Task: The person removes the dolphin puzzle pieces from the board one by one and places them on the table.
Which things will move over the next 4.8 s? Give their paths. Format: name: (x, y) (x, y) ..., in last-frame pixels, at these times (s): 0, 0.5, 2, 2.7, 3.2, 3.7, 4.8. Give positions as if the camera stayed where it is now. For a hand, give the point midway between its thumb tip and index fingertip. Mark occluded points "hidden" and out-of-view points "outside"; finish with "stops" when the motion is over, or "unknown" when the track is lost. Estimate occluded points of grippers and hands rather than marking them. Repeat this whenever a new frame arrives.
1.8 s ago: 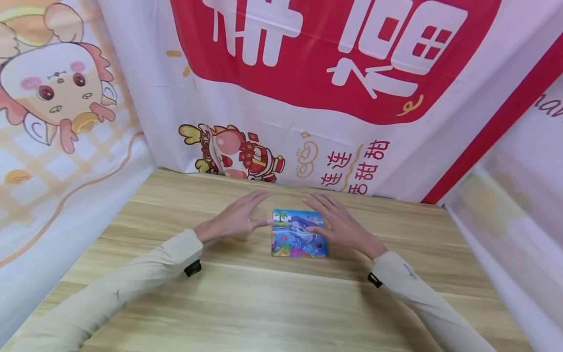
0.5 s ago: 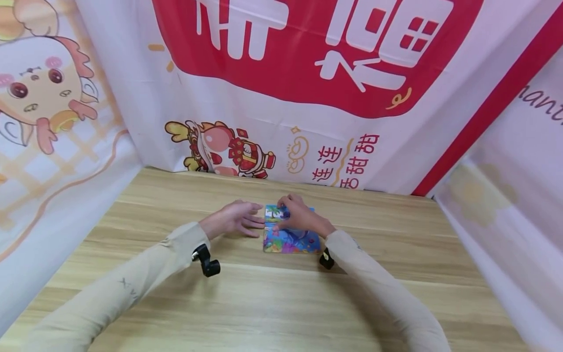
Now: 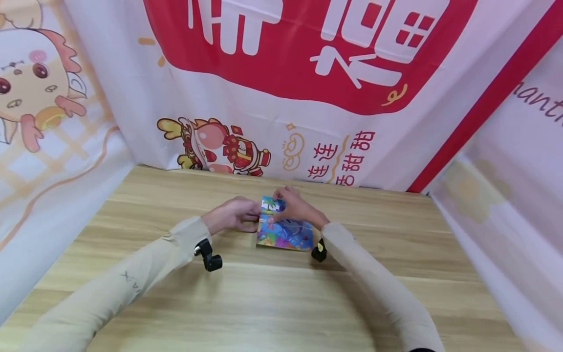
palm tree corner puzzle piece: (271, 204) (263, 203) (262, 203) (262, 202) (262, 201) (266, 200) (285, 196)
right hand: (267, 210) (260, 210) (259, 206) (260, 200) (260, 197) (264, 196) (281, 192)

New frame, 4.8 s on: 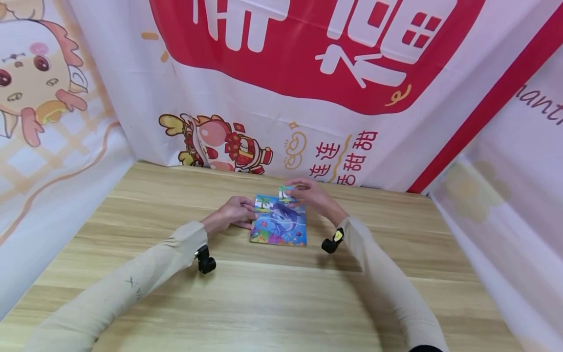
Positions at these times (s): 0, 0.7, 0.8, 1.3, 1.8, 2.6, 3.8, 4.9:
palm tree corner puzzle piece: (287, 195) (311, 200) (314, 202) (319, 208) stops
right hand: (283, 190) (308, 197) (311, 199) (316, 206) (316, 206) (307, 196) (275, 207) (279, 203)

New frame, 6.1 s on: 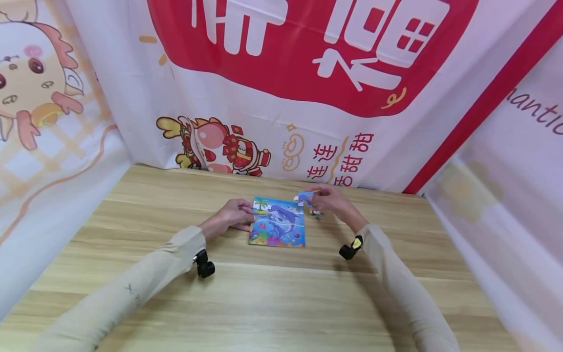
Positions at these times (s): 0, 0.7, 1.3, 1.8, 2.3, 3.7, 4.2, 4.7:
purple dolphin head puzzle piece: (305, 198) (330, 205) (336, 209) (337, 210) (335, 210) hidden (339, 212) (339, 212)
right hand: (304, 195) (330, 202) (335, 206) (337, 207) (336, 209) (325, 199) (298, 199) (290, 201)

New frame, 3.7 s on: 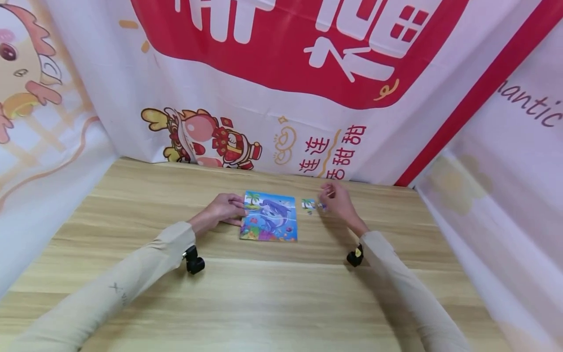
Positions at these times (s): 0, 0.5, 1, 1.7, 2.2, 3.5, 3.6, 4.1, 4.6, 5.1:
blue sky corner puzzle piece: (287, 202) (287, 202) (287, 202) (287, 202) (287, 203) (286, 202) (286, 202) (285, 201) (287, 200) (302, 201)
right hand: (318, 192) (290, 193) (282, 195) (279, 205) (278, 205) (278, 205) (278, 204) (280, 200) (285, 197) (300, 197)

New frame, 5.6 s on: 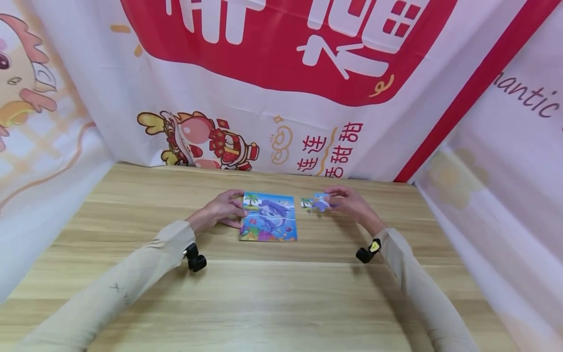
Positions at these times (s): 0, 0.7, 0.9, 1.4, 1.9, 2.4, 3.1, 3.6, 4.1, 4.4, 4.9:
blue sky corner puzzle piece: (322, 201) (347, 203) stops
right hand: (321, 196) (346, 198) (346, 202) (346, 202) (347, 203) (346, 193) (314, 194) (276, 200) (249, 215) stops

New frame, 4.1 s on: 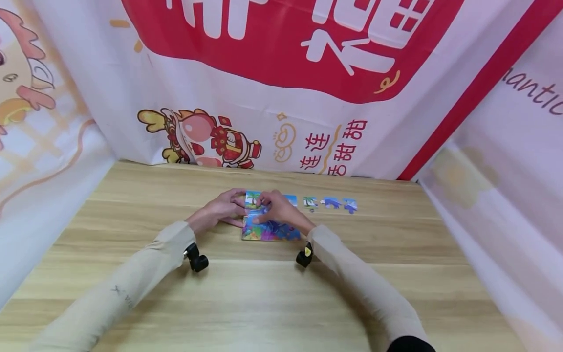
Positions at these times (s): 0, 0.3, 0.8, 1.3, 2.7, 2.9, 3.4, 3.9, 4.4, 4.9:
blue water edge puzzle piece: (252, 214) (253, 213) (253, 214) (253, 214) (254, 213) (257, 212) (277, 206) (301, 215) (314, 221) (313, 220)
right hand: (252, 214) (252, 213) (253, 212) (252, 212) (257, 209) (258, 205) (274, 195) (302, 208) (316, 214) (314, 216)

